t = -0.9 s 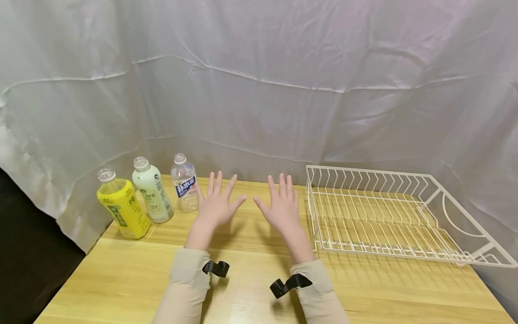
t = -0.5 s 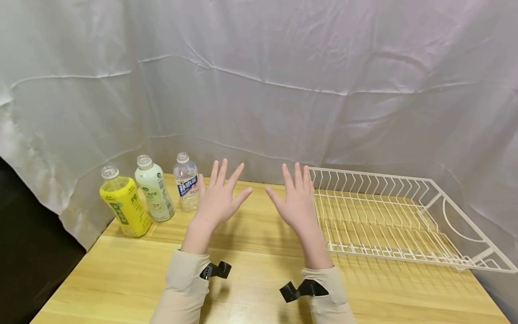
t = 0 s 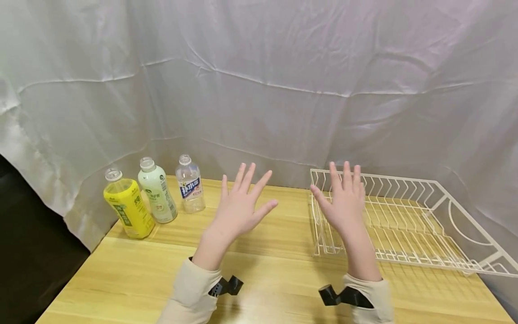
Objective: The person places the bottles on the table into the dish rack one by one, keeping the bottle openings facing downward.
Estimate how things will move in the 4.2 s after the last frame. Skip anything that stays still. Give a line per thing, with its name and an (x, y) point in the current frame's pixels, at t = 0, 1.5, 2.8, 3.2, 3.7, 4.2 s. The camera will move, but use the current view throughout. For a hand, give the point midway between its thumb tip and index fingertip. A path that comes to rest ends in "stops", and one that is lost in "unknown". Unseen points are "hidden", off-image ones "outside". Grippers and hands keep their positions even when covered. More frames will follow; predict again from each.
white wire dish rack: (391, 222) (391, 222) (354, 218) (335, 217) (315, 213) (300, 212)
left hand: (276, 186) (342, 261) (297, 253) (276, 250) (251, 243) (232, 237)
right hand: (324, 173) (447, 220) (423, 228) (401, 229) (378, 226) (360, 224)

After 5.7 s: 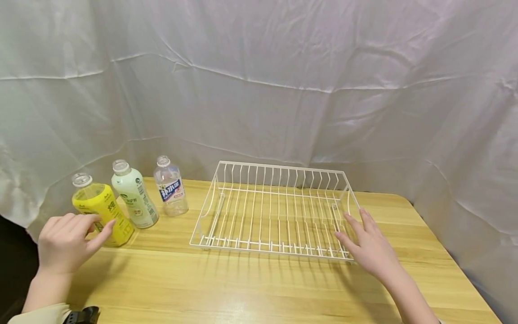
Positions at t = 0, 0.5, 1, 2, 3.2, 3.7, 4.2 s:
yellow-labelled plastic bottle: (102, 212) (102, 212) (102, 212) (106, 207) (118, 184) (170, 182) (206, 178)
left hand: (104, 222) (102, 226) (109, 230) (113, 227) (109, 209) (145, 202) (174, 188)

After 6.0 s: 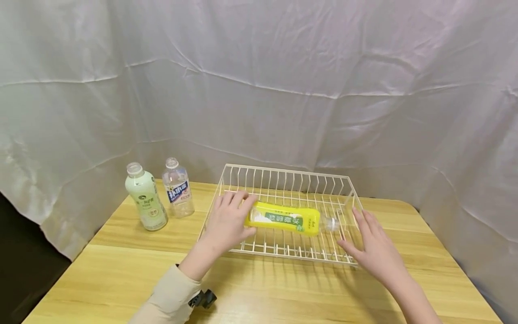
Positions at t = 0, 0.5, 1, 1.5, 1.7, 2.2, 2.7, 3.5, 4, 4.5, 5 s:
yellow-labelled plastic bottle: (289, 219) (289, 220) (290, 222) (293, 223) (293, 223) (296, 218) (297, 216) (293, 218) (287, 212) (281, 205) (296, 189)
left hand: (256, 211) (259, 213) (264, 216) (265, 215) (266, 214) (265, 205) (265, 206) (265, 211) (262, 206) (260, 201) (277, 181)
right hand: (346, 222) (320, 221) (317, 226) (320, 230) (319, 231) (321, 230) (320, 229) (317, 230) (331, 217) (348, 214) unknown

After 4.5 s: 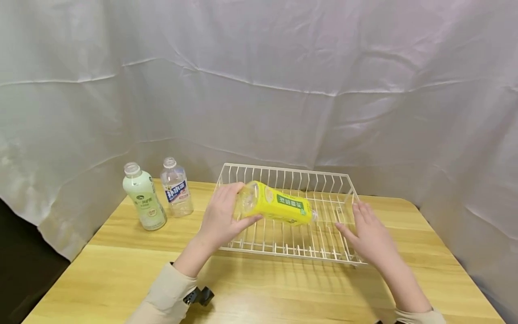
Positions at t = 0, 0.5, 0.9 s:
yellow-labelled plastic bottle: (279, 204) (294, 189) (314, 175)
left hand: (258, 201) (275, 181) (303, 162)

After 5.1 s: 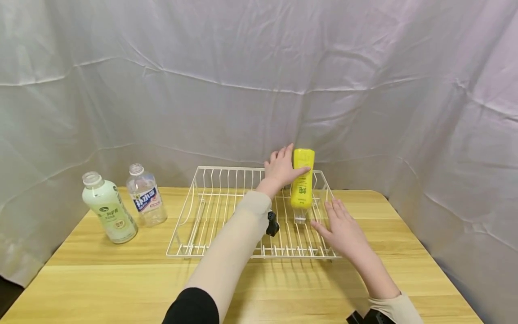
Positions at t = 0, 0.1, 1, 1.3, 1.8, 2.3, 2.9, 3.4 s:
left hand: (302, 154) (302, 154) (323, 161) (320, 163) (310, 158) (309, 158) (301, 156) (302, 156)

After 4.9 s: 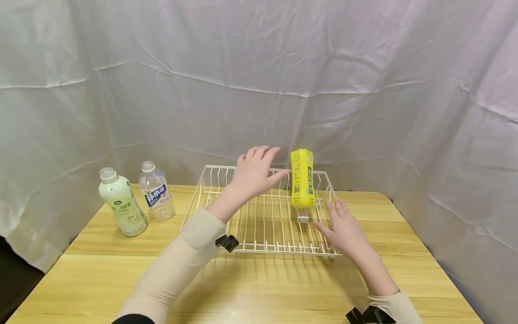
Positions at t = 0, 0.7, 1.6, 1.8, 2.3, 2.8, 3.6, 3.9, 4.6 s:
left hand: (285, 159) (224, 182) (146, 208) (134, 213) (120, 219) (124, 216) (136, 225) (137, 223) (133, 218)

